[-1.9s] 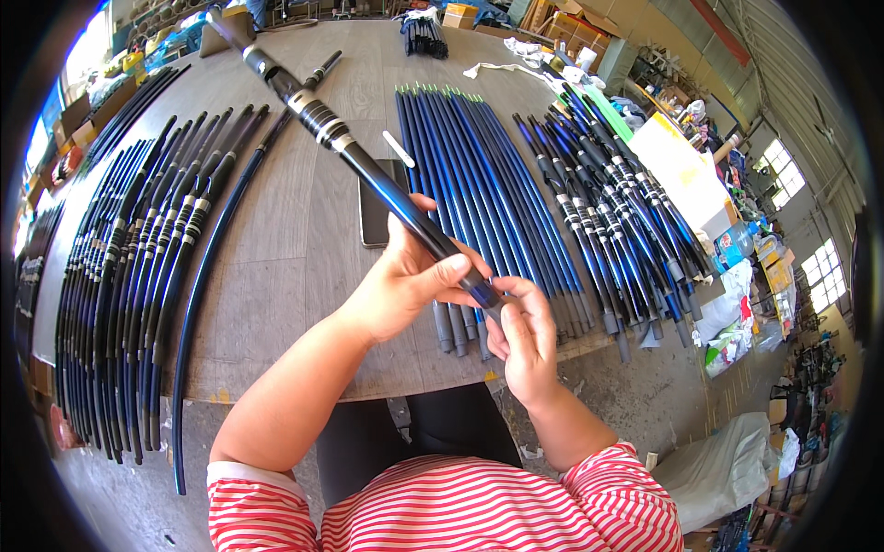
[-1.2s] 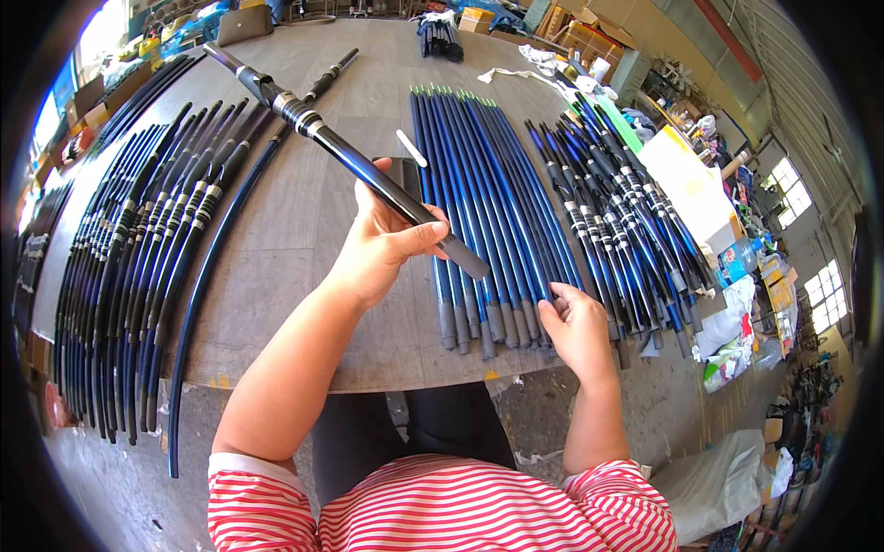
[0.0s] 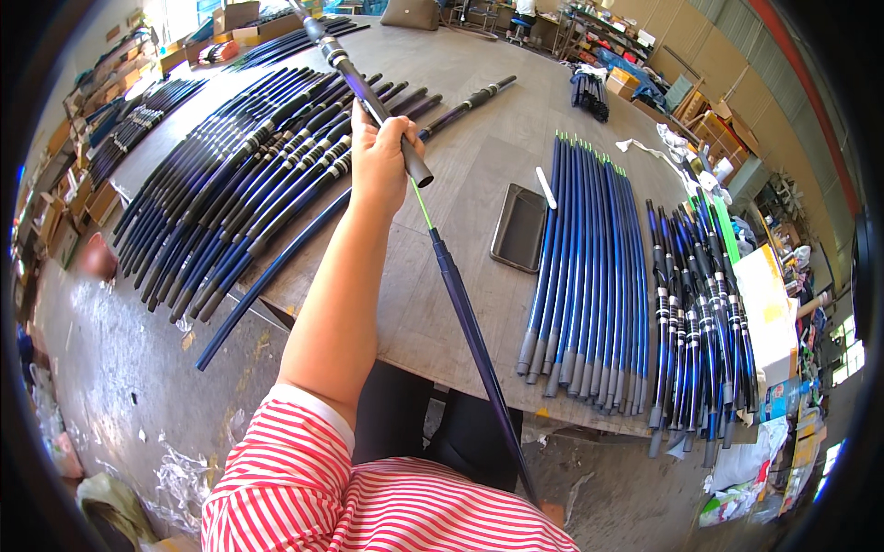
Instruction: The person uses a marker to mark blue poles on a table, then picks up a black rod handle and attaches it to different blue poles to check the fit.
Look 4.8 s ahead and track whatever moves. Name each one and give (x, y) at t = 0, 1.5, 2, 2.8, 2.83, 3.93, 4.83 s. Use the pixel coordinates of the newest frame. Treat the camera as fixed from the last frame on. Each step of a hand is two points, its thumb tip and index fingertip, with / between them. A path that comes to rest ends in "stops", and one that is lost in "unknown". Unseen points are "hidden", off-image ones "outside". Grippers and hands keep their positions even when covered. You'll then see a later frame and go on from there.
black rod handle with silver rings: (333, 52) (401, 32) (437, 24) (512, 358) (519, 360) (537, 493) (706, 398)
blue pole with green tip: (477, 345) (492, 326) (494, 305) (482, 265) (489, 260) (471, 471) (501, 448)
left hand: (406, 118)/(380, 89) (459, 146)/(409, 86) (487, 171)/(443, 97) (525, 467)/(546, 419) (526, 459)/(546, 404) (343, 401)/(371, 404) (486, 439)/(489, 468)
right hand: (533, 501)/(531, 513) (516, 512)/(519, 509) (525, 502)/(514, 508) (559, 481)/(528, 479) (561, 482)/(531, 481) (696, 500)/(686, 510) (700, 448)/(719, 378)

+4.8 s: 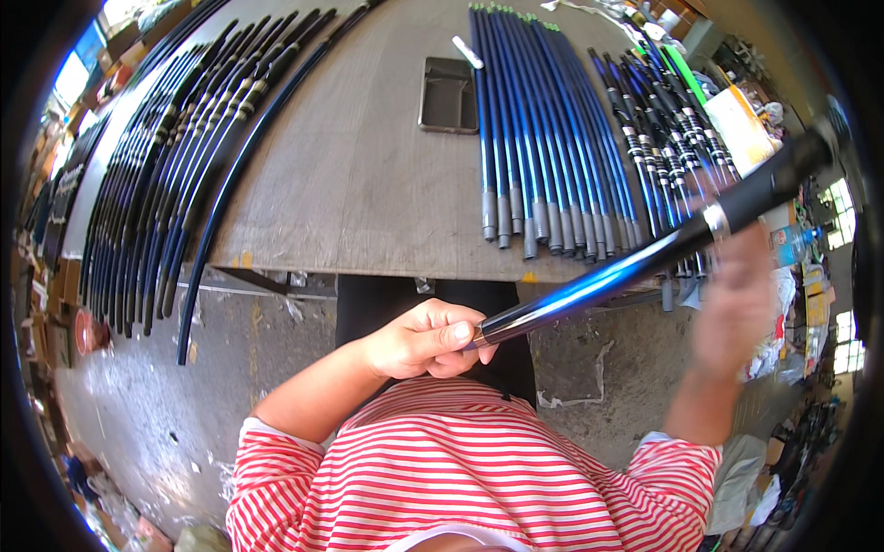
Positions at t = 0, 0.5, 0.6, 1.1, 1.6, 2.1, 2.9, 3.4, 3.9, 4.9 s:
black rod handle with silver rings: (725, 214) (725, 81) (746, 70) (723, 48) (713, 72) (685, 67) outside outside outside outside
blue pole with green tip: (486, 333) (496, 285) (528, 251) (519, 199) (487, 195) (472, 225) (288, 129) (294, 114) (277, 131) (277, 131)
black rod handle with silver rings: (634, 144) (634, 144) (634, 144) (634, 144) (634, 144) (634, 144) (634, 144) (634, 144) (634, 144) (442, 12)
left hand: (466, 326)/(486, 361) (448, 314)/(480, 323) (426, 325)/(425, 348) (363, 355)/(367, 339) (325, 355)/(297, 346) (287, 409)/(287, 431) (214, 318)/(218, 345) (230, 266)/(212, 258) (467, 111)/(465, 108) (534, 249)/(565, 201)
right hand: (731, 293)/(730, 203) (552, 253)/(553, 215) (641, 172)/(631, 147) (657, 81)/(648, 83) (673, 71)/(662, 81) (643, 66)/(641, 85) (413, 274)/(417, 269) (418, 278)/(421, 272) (537, 263)/(541, 252) (549, 212)/(568, 165)

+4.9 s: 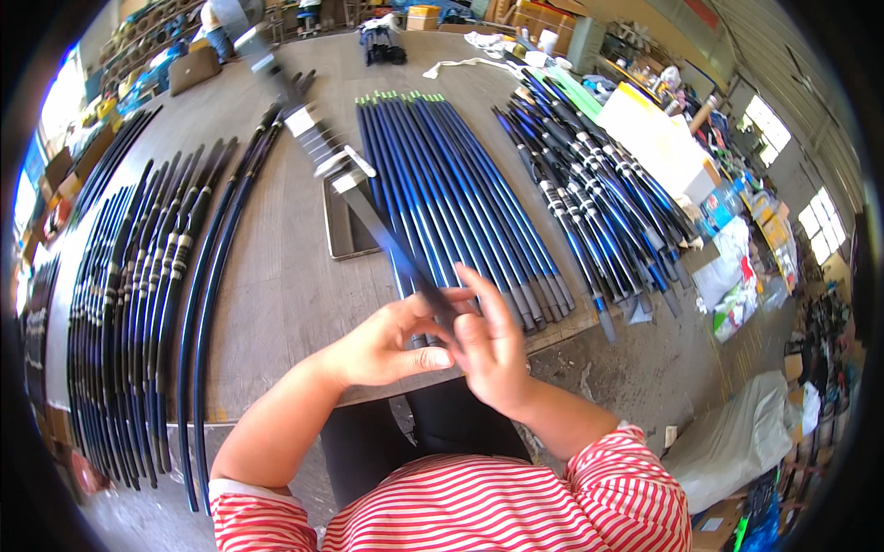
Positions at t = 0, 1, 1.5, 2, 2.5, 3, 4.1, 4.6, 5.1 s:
black rod handle with silver rings: (318, 141) (255, 155) (241, 152) (213, 158) (94, 152) hidden hidden hidden hidden
blue pole with green tip: (521, 200) (505, 191) (517, 168) (517, 159) (363, 319) (350, 342) (332, 325) (324, 309) (319, 319)
left hand: (451, 359)/(469, 302) (405, 275)/(384, 258) (394, 260)/(375, 245) (360, 243)/(348, 227) (165, 196)/(168, 204) (115, 212)/(113, 222) (138, 235)/(124, 234) (153, 238)/(137, 228) (166, 244)/(145, 230)
right hand: (457, 317)/(463, 265) (516, 283)/(532, 276) (566, 282)/(555, 264) (556, 378)/(541, 411) (542, 408)/(543, 424) (539, 407)/(544, 425) (541, 411)/(545, 426) (540, 413)/(545, 429) (536, 423)/(541, 441)

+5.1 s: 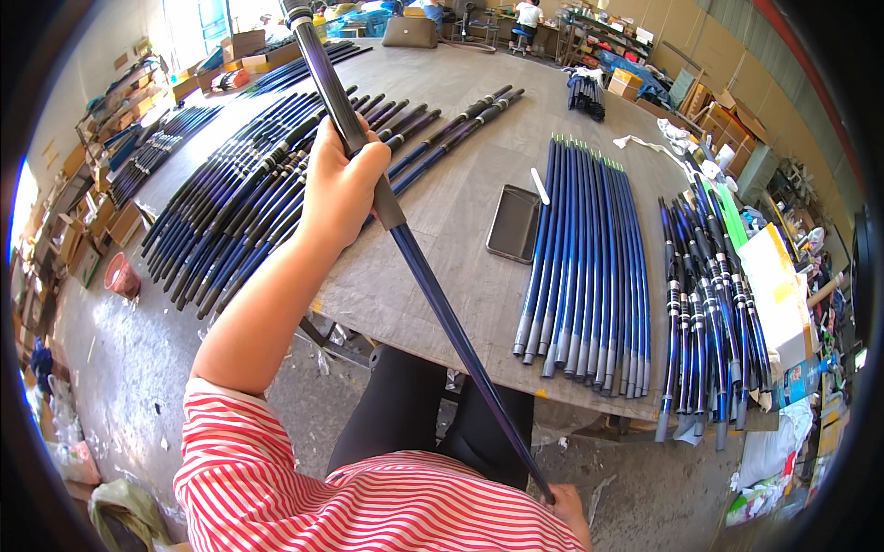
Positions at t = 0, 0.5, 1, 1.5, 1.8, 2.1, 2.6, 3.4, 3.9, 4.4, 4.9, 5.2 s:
black rod handle with silver rings: (300, 19) (380, 51) (502, 329) (553, 419) (570, 465) (630, 475) (675, 346) (775, 213) (744, 218) (731, 212) (666, 152) (553, 125)
blue pole with green tip: (434, 293) (511, 402) (474, 264) (471, 350) (496, 432) (458, 445) (472, 425) (556, 365) (528, 332) (509, 328) (437, 279) (396, 225)
left hand: (382, 150)/(367, 130) (516, 349)/(499, 305) (485, 330)/(497, 281) (335, 201)/(358, 232) (386, 357)/(401, 362) (432, 436)/(440, 441) (472, 420)/(487, 448) (378, 424)/(367, 438) (351, 406)/(351, 395) (334, 428)/(312, 429) (263, 400)/(260, 425) (274, 343)/(263, 370)
right hand: (548, 483)/(540, 502) (566, 451)/(532, 458) (565, 467)/(539, 470) (649, 494)/(636, 499) (720, 489)/(711, 501) (828, 425)/(816, 415) (523, 445)/(541, 369) (707, 271)/(703, 264) (686, 226)/(679, 231) (676, 198)/(672, 218) (596, 165)/(584, 186) (450, 326)/(455, 318)

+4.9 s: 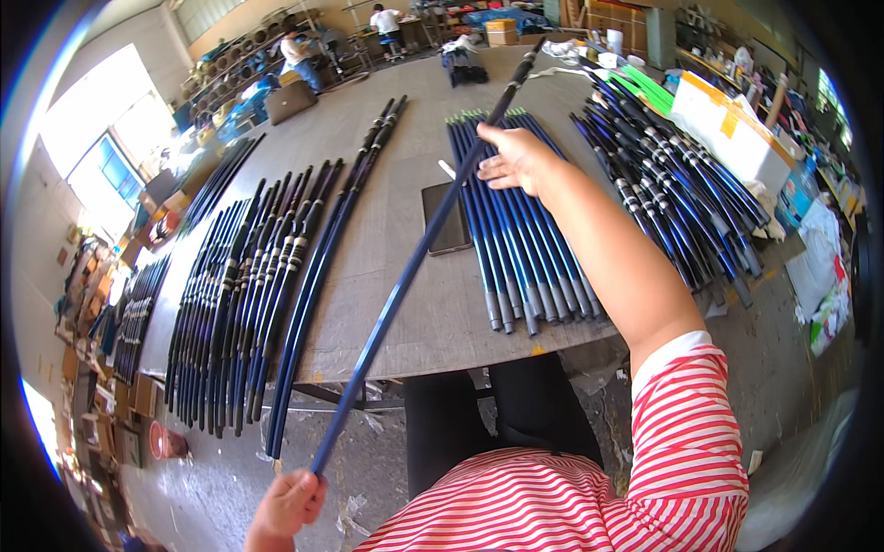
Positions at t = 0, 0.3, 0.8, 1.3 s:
black rod handle with silver rings: (517, 80) (413, 123) (418, 128) (434, 119)
blue pole with green tip: (391, 306) (343, 280) (345, 273) (367, 251)
left hand: (311, 473)/(320, 495) (299, 424)/(302, 450) (320, 391)/(304, 390) (477, 235)/(468, 238)
right hand: (476, 130)/(481, 152) (420, 338)/(424, 329) (450, 372)/(455, 368) (538, 339)/(545, 332)

